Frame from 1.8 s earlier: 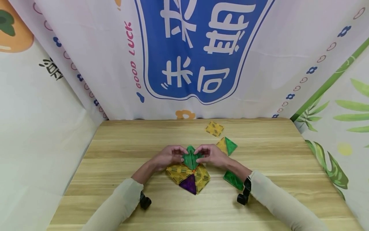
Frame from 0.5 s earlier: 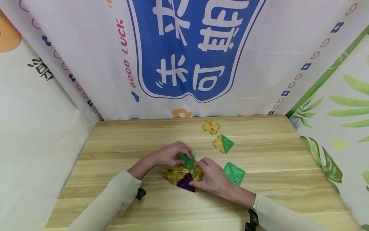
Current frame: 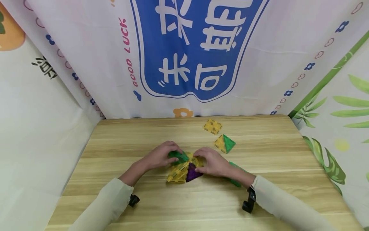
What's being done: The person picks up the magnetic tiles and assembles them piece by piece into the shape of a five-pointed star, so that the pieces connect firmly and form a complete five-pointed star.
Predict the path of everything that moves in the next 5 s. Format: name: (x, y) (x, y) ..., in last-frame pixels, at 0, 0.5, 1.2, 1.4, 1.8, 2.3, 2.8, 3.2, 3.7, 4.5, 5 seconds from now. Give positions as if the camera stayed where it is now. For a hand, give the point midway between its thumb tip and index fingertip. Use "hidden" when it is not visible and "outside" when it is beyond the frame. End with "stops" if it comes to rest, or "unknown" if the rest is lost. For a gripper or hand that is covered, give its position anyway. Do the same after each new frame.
green magnetic tile pair: (235, 178) (235, 178) (235, 178) (233, 174) (234, 173) (234, 173) (232, 172) (228, 174) (213, 160) (191, 144) (189, 145)
left hand: (176, 157) (176, 152) (210, 159) (216, 164) (220, 170) (222, 170) (220, 171) (218, 171) (203, 156) (181, 139) (179, 139)
right hand: (189, 163) (190, 157) (225, 162) (230, 167) (232, 174) (230, 175) (229, 175) (227, 174) (214, 160) (191, 145) (189, 145)

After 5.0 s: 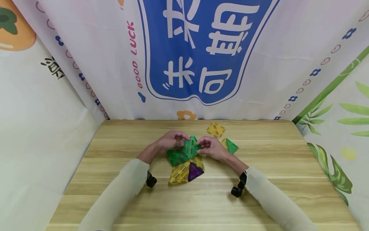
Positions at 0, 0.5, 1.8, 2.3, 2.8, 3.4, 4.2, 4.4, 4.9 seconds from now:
yellow, green and purple magnetic tile assembly: (186, 168) (186, 168) (190, 168) (195, 162) (198, 164) stops
green magnetic tile pair: (191, 148) (191, 149) (186, 153) (180, 158) stops
yellow and green magnetic tile pair: (230, 146) (230, 146) (230, 146) (230, 146) (230, 146) (228, 147) (223, 146) stops
left hand: (182, 142) (181, 145) (180, 148) (172, 155) (184, 146) (205, 142) (210, 144) stops
right hand: (192, 148) (191, 152) (187, 177) (196, 165) (207, 151) (225, 146) (218, 148) stops

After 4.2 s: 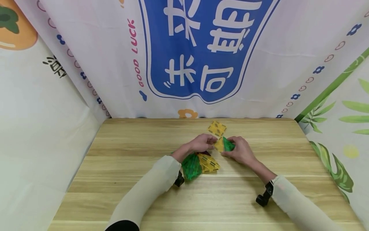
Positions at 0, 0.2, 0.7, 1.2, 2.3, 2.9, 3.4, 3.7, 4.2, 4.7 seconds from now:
yellow and green magnetic tile pair: (224, 144) (224, 145) (223, 145) (220, 149) (208, 145) (207, 148) stops
left hand: (211, 143) (212, 142) (212, 142) (210, 142) (201, 136) (202, 141) (202, 139) (200, 132) (201, 128) (201, 128)
right hand: (219, 146) (218, 146) (217, 148) (216, 146) (207, 146) (207, 149) (209, 147) (216, 139) (216, 128) (212, 129)

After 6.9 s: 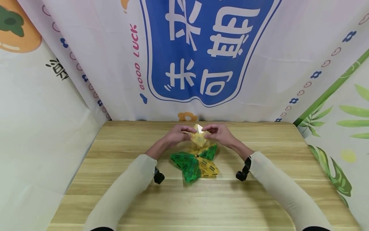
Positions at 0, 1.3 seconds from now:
yellow magnetic tile pair: (199, 135) (193, 145)
left hand: (188, 135) (182, 145)
right hand: (198, 133) (191, 142)

